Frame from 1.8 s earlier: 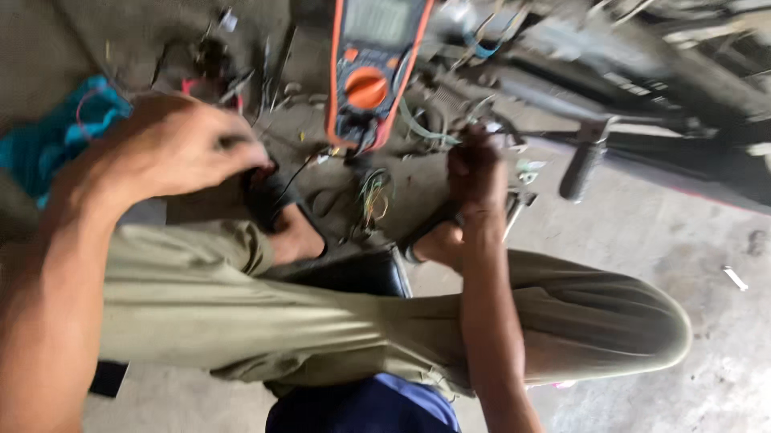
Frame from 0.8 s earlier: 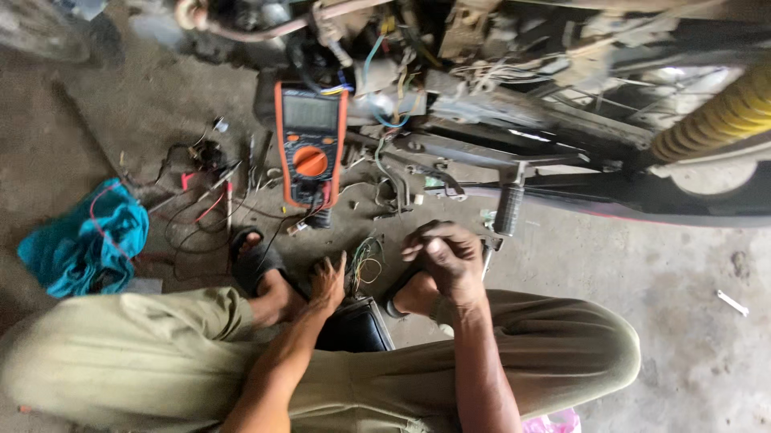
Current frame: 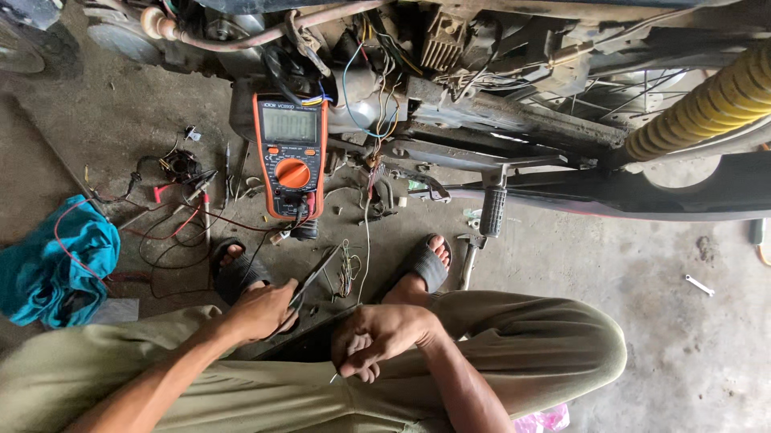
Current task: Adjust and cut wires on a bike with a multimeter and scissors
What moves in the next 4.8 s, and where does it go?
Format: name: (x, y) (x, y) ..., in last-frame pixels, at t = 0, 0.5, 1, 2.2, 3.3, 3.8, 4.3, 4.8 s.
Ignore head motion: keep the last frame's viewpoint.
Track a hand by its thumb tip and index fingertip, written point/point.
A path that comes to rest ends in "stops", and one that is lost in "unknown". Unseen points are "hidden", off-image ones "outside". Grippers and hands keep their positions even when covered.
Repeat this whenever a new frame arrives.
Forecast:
metal scissors: (301, 289) (270, 272) (233, 238) (273, 259) (321, 295) (306, 270) (303, 279) (301, 303)
light grey wire: (365, 267) (378, 257) (405, 237) (397, 224) (366, 239) (378, 253) (361, 240) (367, 252)
left hand: (294, 309)/(289, 303) (323, 302)/(327, 286) (319, 304)/(329, 259) (322, 302)/(333, 267) (326, 328)/(338, 332) (329, 306)/(338, 284) (327, 308)/(335, 284) (326, 321)/(343, 294)
right hand: (347, 374)/(348, 372) (380, 334)/(366, 333) (369, 269)/(377, 270) (358, 267)/(363, 272) (369, 290)/(375, 302) (366, 273)/(367, 279) (380, 277)/(376, 287) (377, 298)/(378, 313)

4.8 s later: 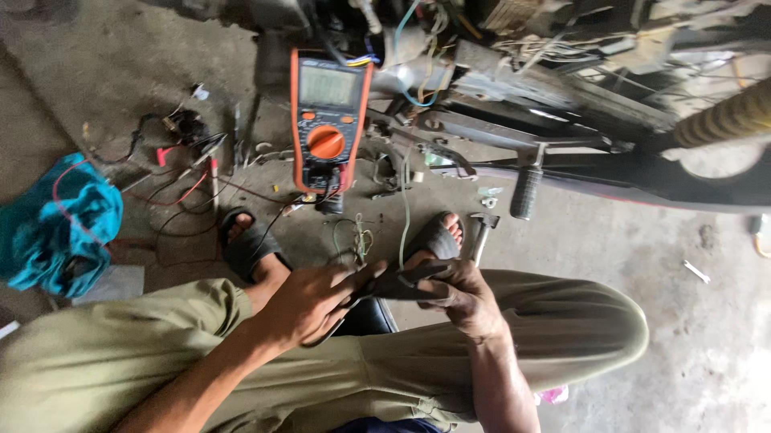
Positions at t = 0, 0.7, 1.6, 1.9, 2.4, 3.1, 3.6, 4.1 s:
metal scissors: (367, 286) (372, 296) (343, 319) (334, 255) (326, 251) stops
light grey wire: (406, 229) (401, 237) (432, 256) (439, 259) (446, 253) (399, 176) (415, 192) (427, 196)
left hand: (356, 297)/(376, 270) (350, 311)/(381, 280) (357, 319)/(380, 307) (326, 272)/(329, 262) (412, 227)/(404, 194) (402, 209)/(412, 194) (400, 214)/(414, 208) (400, 215)/(414, 211)
right hand: (417, 277)/(416, 292) (417, 300)/(402, 295) (474, 367)/(464, 371) (469, 353)/(461, 350) (463, 395)/(446, 384) (440, 81)/(433, 83) (433, 68)/(426, 72) (436, 65)/(426, 81)

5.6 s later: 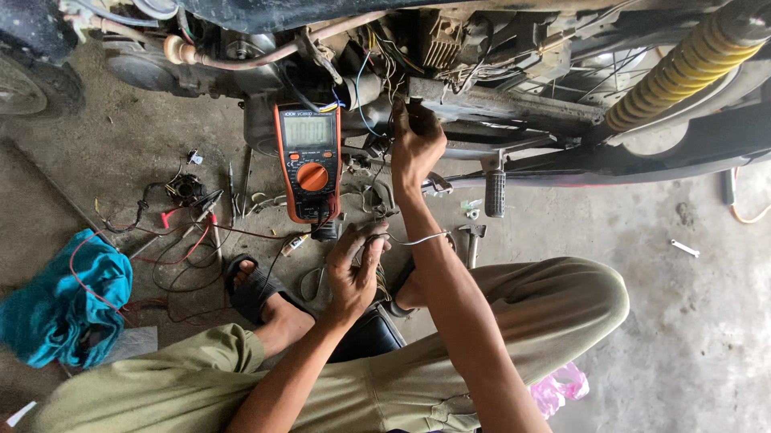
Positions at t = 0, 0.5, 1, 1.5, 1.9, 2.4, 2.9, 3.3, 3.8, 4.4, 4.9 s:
light grey wire: (407, 243) (413, 235) stops
right hand: (396, 100)/(402, 106) (399, 101)/(398, 107) (405, 106)/(401, 112) (393, 116)/(400, 116) (400, 110)/(395, 114) (407, 118)/(400, 126) (407, 113)/(400, 121) stops

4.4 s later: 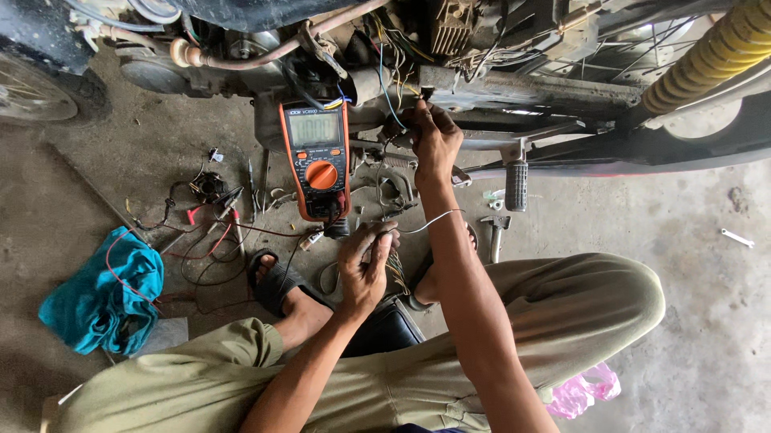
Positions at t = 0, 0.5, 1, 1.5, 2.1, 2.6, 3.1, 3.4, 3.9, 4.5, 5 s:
light grey wire: (422, 227) (420, 229) (421, 228) (421, 226) (420, 219) (423, 223) (426, 228) (431, 233) (414, 184) (425, 189) (417, 190)
left hand: (383, 234)/(396, 224) (384, 235)/(397, 225) (384, 235)/(397, 224) (386, 235)/(398, 225) (388, 234)/(402, 227) (388, 237)/(399, 227) (390, 239)/(400, 231) (392, 239)/(403, 230) (410, 202)/(414, 196) stops
right hand: (420, 101)/(415, 109) (421, 102)/(415, 109) (421, 101)/(416, 109) (419, 101)/(414, 108) (407, 103)/(411, 100) (405, 106)/(407, 109) (408, 104)/(405, 116) (407, 103)/(405, 117) (460, 185)/(454, 195) (437, 196)/(435, 203) (437, 195)/(433, 202)

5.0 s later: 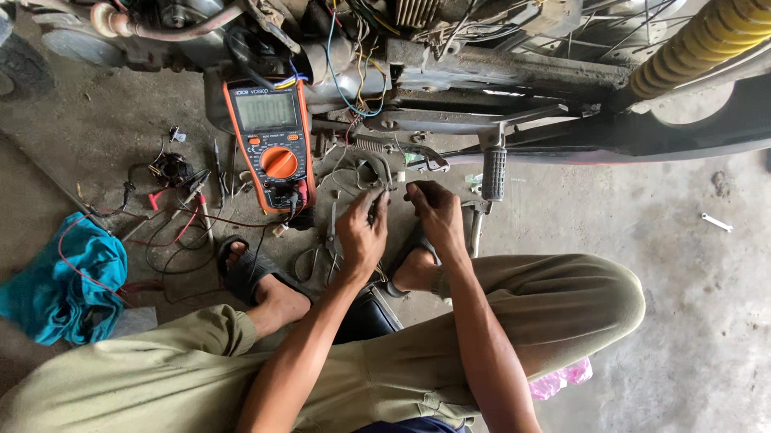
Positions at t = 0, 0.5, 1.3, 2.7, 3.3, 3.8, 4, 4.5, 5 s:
light grey wire: (388, 178) (394, 173) (395, 184) (391, 206) (389, 168) (376, 141) (362, 164) stops
left hand: (387, 193)/(387, 189) (388, 188)/(387, 184) (393, 198)/(393, 196) (397, 223)/(394, 218) (395, 191)/(396, 180) (400, 148)/(400, 122) (405, 161)/(407, 130) (405, 161)/(404, 128) (404, 159)/(400, 135)
right hand: (409, 184)/(406, 191) (408, 185)/(406, 189) (408, 184)/(407, 189) (396, 202)/(398, 205) (426, 191)/(427, 196) (396, 223)/(400, 221) (400, 230)/(408, 226) (401, 234)/(403, 236) (399, 233)/(404, 235)

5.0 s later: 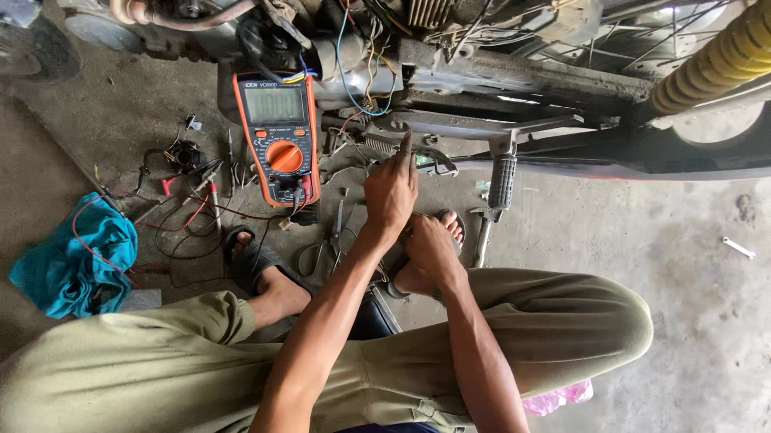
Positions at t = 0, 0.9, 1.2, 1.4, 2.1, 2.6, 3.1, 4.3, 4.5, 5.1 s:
light grey wire: (365, 166) (366, 166) (368, 167) (366, 166) (399, 210) (401, 213) (398, 217) (396, 210) (402, 212) (408, 218)
left hand: (412, 161)/(409, 136) (418, 158)/(419, 143) (418, 159)/(417, 143) (416, 157)/(415, 140) (394, 218)/(398, 208) (391, 221)/(396, 210) (397, 226)/(400, 222) (393, 222)/(397, 216) (395, 222)/(399, 217) (402, 227)/(405, 223)
right hand: (403, 235)/(408, 237) (401, 233)/(410, 239) (403, 232)/(411, 239) (401, 230)/(409, 236) (407, 215)/(409, 205) (403, 223)/(407, 207) (405, 221)/(411, 226) (398, 222)/(401, 216) (407, 221)/(408, 215) (414, 215)/(417, 236)

